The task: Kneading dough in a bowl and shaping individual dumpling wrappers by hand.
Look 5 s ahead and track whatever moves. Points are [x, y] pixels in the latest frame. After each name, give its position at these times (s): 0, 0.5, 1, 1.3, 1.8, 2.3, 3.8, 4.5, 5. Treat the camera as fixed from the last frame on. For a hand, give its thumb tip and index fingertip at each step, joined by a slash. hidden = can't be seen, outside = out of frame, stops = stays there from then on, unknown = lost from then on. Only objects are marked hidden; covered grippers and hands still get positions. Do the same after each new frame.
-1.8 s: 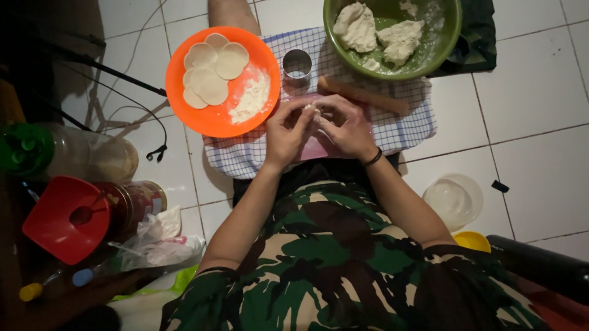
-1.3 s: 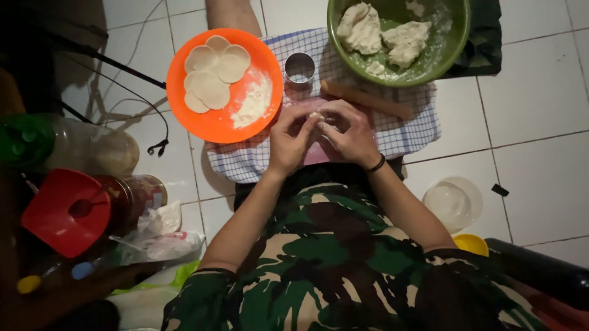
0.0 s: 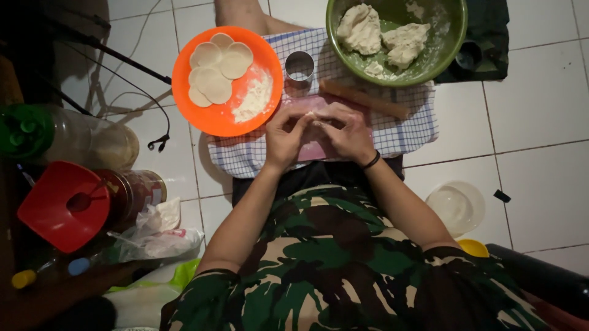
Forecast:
right hand: [316, 124]/[314, 117] [321, 117]/[320, 112] [309, 124]/[315, 102] [319, 117]/[318, 99] [315, 123]/[316, 115] [320, 115]/[318, 101] [316, 120]/[317, 113] [318, 121]/[315, 111] [311, 122]/[314, 101]

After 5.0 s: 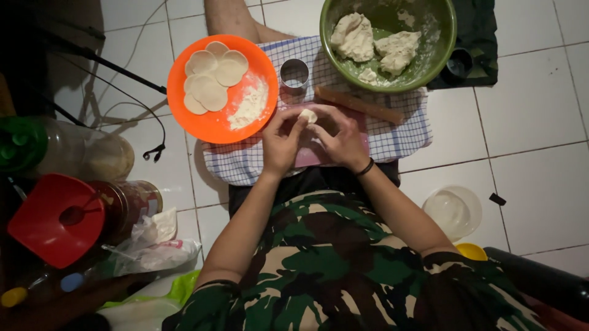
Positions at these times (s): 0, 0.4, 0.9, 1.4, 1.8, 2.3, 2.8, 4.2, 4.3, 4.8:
small piece of white dough: [308, 117] [313, 115] [316, 128] [317, 126] [315, 121] stops
left hand: [311, 120]/[307, 110] [312, 122]/[307, 109] [317, 131]/[308, 128] [319, 124]/[315, 119] [312, 117]/[312, 112] [320, 118]/[314, 117] [318, 120]/[315, 109] [317, 121]/[312, 116] [318, 113]/[315, 108] [316, 121]/[314, 114]
right hand: [306, 128]/[309, 107] [318, 122]/[319, 106] [317, 126]/[315, 122] [317, 120]/[315, 116] [310, 133]/[312, 111] [315, 128]/[315, 119] [316, 123]/[314, 108] [318, 126]/[318, 115] [319, 123]/[319, 111] [318, 124]/[318, 116]

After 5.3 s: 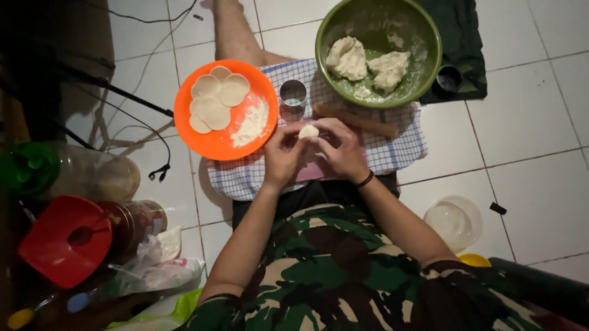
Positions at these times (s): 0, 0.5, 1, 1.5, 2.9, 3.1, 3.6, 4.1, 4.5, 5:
left hand: [314, 136]/[307, 124] [316, 136]/[307, 123] [312, 138]/[302, 129] [315, 144]/[311, 128] [302, 132]/[302, 126] [301, 134]/[304, 126] [302, 131]/[290, 114] [308, 139]/[303, 124] [311, 142]/[305, 115] [309, 132]/[304, 113]
right hand: [311, 138]/[313, 124] [311, 139]/[311, 131] [305, 145]/[306, 127] [313, 141]/[308, 131] [303, 137]/[298, 125] [307, 137]/[299, 127] [302, 134]/[303, 118] [300, 141]/[300, 123] [308, 131]/[311, 113] [309, 134]/[312, 116]

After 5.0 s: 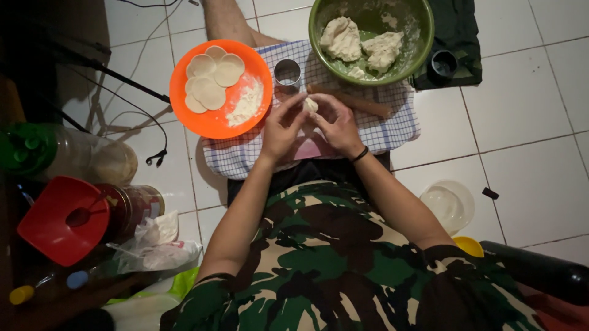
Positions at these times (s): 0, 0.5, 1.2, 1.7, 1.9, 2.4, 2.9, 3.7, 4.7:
left hand: [308, 113]/[304, 93] [313, 115]/[305, 97] [306, 112]/[304, 104] [307, 113]/[307, 103] [300, 109]/[305, 104] [305, 113]/[305, 97] [308, 114]/[309, 100] [307, 114]/[308, 97] [297, 107]/[299, 94]
right hand: [308, 115]/[311, 97] [310, 124]/[302, 107] [308, 118]/[311, 93] [304, 122]/[303, 99] [306, 112]/[310, 89] [310, 109]/[309, 98] [306, 121]/[304, 108] [306, 117]/[308, 103] [299, 122]/[301, 101]

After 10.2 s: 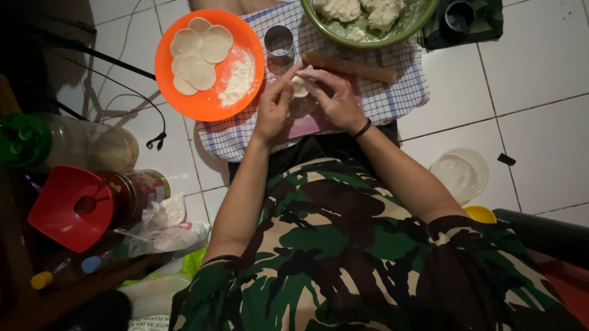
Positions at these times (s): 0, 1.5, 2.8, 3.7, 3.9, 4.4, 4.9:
right hand: [302, 87]/[298, 75] [299, 101]/[302, 64] [303, 102]/[301, 60] [299, 100]/[302, 54] [301, 100]/[300, 59] stops

